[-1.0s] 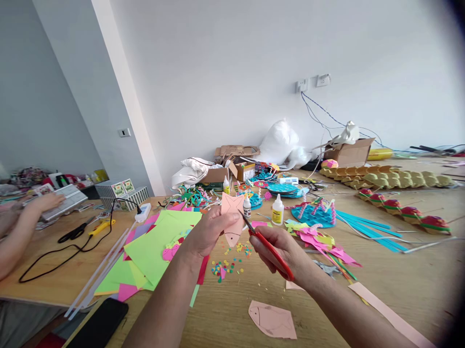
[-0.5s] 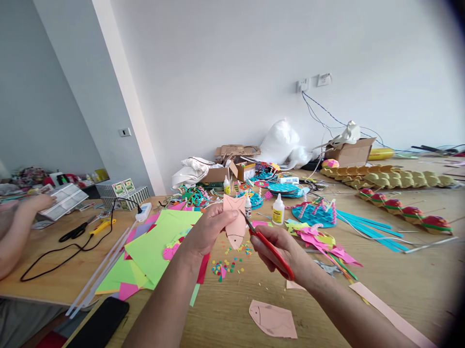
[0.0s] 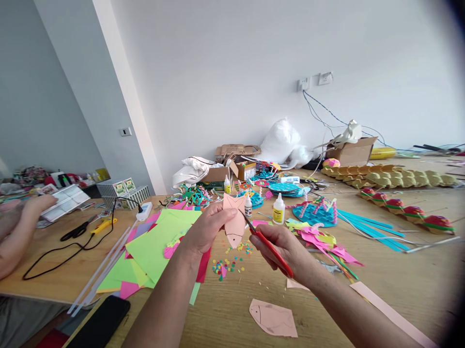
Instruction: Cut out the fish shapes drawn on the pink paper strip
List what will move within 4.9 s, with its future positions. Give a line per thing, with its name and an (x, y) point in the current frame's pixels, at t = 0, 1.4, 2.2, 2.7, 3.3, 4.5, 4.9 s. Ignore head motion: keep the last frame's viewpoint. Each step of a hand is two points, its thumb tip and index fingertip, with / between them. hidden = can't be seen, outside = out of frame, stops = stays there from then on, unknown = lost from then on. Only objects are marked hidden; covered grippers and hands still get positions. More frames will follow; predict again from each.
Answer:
red-handled scissors: (265, 244) (266, 244) (271, 249) (271, 249) (272, 250) stops
pink paper fish cutout: (234, 219) (236, 217) (256, 221) (259, 221) stops
left hand: (238, 209)/(235, 224) (237, 201)/(236, 207) (248, 209)/(246, 218) (250, 209)/(248, 218) (250, 209)/(249, 218) (248, 210)/(246, 223) (245, 206)/(245, 219)
right hand: (245, 236)/(262, 252) (246, 233)/(260, 252) (253, 230)/(261, 256) (253, 230)/(259, 251) (254, 227)/(262, 252) (248, 229)/(255, 244) (244, 232)/(254, 242)

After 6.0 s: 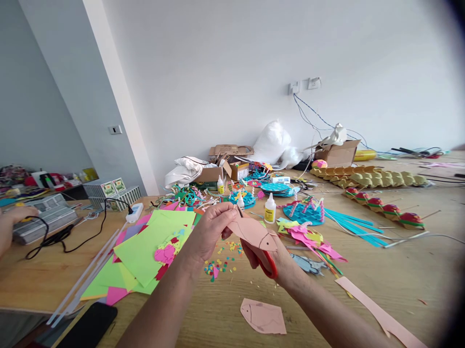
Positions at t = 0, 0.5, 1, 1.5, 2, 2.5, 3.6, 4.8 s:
red-handled scissors: (266, 259) (260, 259) (291, 299) (311, 296) (268, 237) (275, 208) (258, 231) (254, 237)
pink paper fish cutout: (252, 232) (248, 230) (283, 268) (258, 264) (249, 272) (236, 209) (209, 207) (212, 208)
left hand: (239, 210)/(237, 225) (238, 213)/(233, 226) (274, 245)/(266, 254) (262, 238)/(249, 246) (260, 252)/(243, 253) (259, 223)/(252, 223) (226, 202)/(227, 219) (231, 204)/(234, 209)
right hand: (239, 236)/(244, 247) (236, 238)/(241, 247) (269, 265)/(281, 298) (290, 273)/(312, 316) (257, 253)/(260, 247) (254, 206)/(262, 207) (240, 222)/(250, 238) (235, 228)/(246, 244)

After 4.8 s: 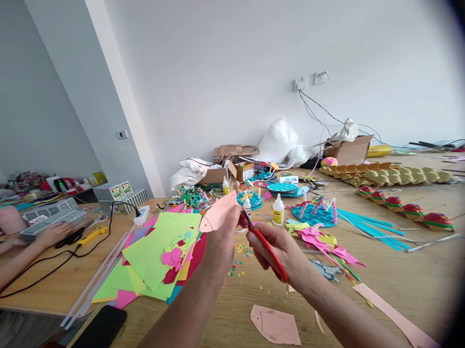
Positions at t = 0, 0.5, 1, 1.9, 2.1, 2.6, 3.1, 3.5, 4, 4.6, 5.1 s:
pink paper fish cutout: (218, 212) (218, 211) (218, 208) (217, 206) (217, 205) (219, 205) (220, 205) (220, 204) (220, 205) (220, 214) (221, 221)
left hand: (238, 207)/(241, 213) (238, 206)/(243, 214) (236, 206)/(245, 213) (235, 207)/(242, 219) (234, 207)/(241, 218) (235, 209)/(241, 220) (233, 208)/(237, 218) (233, 209)/(239, 219) (234, 209)/(239, 220) (215, 204)/(220, 202) (233, 213)/(228, 218)
right hand: (243, 232)/(255, 250) (243, 232)/(257, 249) (245, 235)/(257, 250) (243, 236)/(257, 249) (243, 236)/(258, 251) (241, 237)/(260, 251) (241, 237)/(259, 251) (242, 237)/(259, 251) (243, 237)/(260, 251) (245, 238)/(264, 251) (246, 242)/(265, 251)

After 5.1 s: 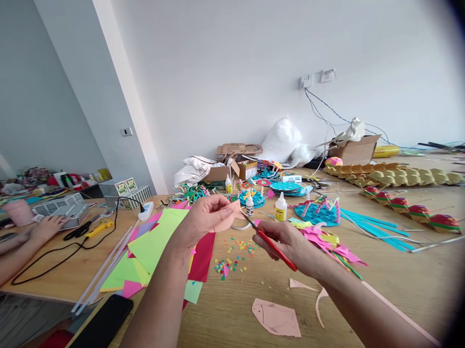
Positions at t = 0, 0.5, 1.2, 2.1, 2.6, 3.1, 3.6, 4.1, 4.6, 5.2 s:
red-handled scissors: (269, 241) (272, 239) (273, 237) (277, 240) (279, 241) (279, 241) (278, 242) (278, 242) (274, 242) (272, 242)
pink paper fish cutout: (226, 217) (227, 214) (235, 218) (248, 230) (249, 232) (247, 233) (245, 235) (242, 234) (239, 235) (238, 236)
left hand: (237, 209)/(232, 214) (235, 205)/(230, 205) (243, 205)/(238, 205) (248, 207)/(242, 219) (248, 208)/(241, 220) (247, 209)/(240, 221) (245, 209)/(237, 221) stops
right hand: (250, 237)/(268, 247) (252, 232)/(268, 250) (254, 229)/(266, 246) (255, 229)/(267, 248) (257, 231)/(272, 252) (257, 230)/(273, 253) (255, 232)/(272, 251) (255, 231)/(272, 250) (251, 234)/(267, 249) (247, 238)/(264, 249)

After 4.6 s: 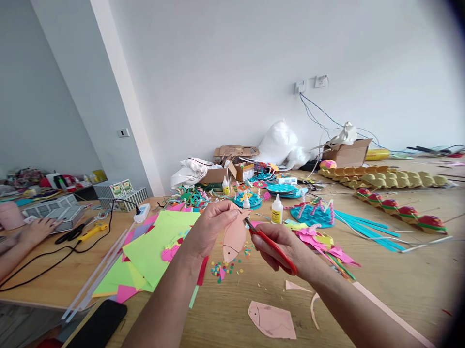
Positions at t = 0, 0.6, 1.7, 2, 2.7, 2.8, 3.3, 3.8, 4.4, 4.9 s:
red-handled scissors: (270, 244) (268, 244) (270, 244) (270, 246) (280, 257) (288, 266) (341, 320) (282, 240) (289, 209) (283, 217)
pink paper fish cutout: (235, 237) (234, 238) (234, 241) (228, 242) (236, 253) (243, 257) (266, 281) (257, 273) (253, 202) (244, 209)
left hand: (240, 210)/(234, 223) (240, 212)/(231, 224) (241, 216)/(237, 228) (239, 217)/(236, 228) (251, 231)/(246, 240) (259, 237)/(252, 245) (287, 267)/(273, 271) (279, 266)/(267, 265) (249, 206)/(253, 214) (254, 216)/(250, 228)
right hand: (247, 236)/(263, 251) (243, 240)/(260, 251) (245, 238)/(263, 252) (245, 240)/(266, 254) (256, 249)/(279, 262) (263, 256)/(285, 271) (308, 291)/(333, 328) (272, 259)/(276, 249) (269, 205)/(278, 207) (264, 218)/(270, 217)

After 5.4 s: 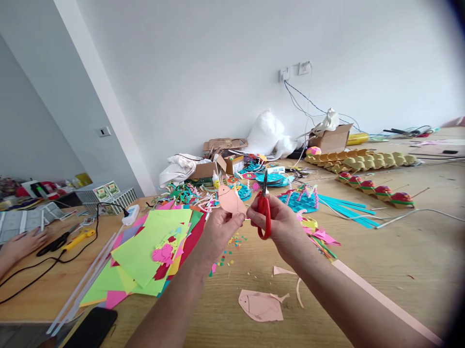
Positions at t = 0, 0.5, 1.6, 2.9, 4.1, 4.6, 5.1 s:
red-handled scissors: (264, 209) (255, 235) stops
pink paper fish cutout: (232, 201) (204, 187) (211, 190) (212, 190) stops
left hand: (246, 214)/(245, 222) (217, 200)/(217, 205) (225, 204)/(227, 208) (220, 202)/(221, 206) (223, 205)/(224, 211) stops
right hand: (244, 211)/(254, 209) (234, 230)/(251, 245) (230, 232)/(250, 246) stops

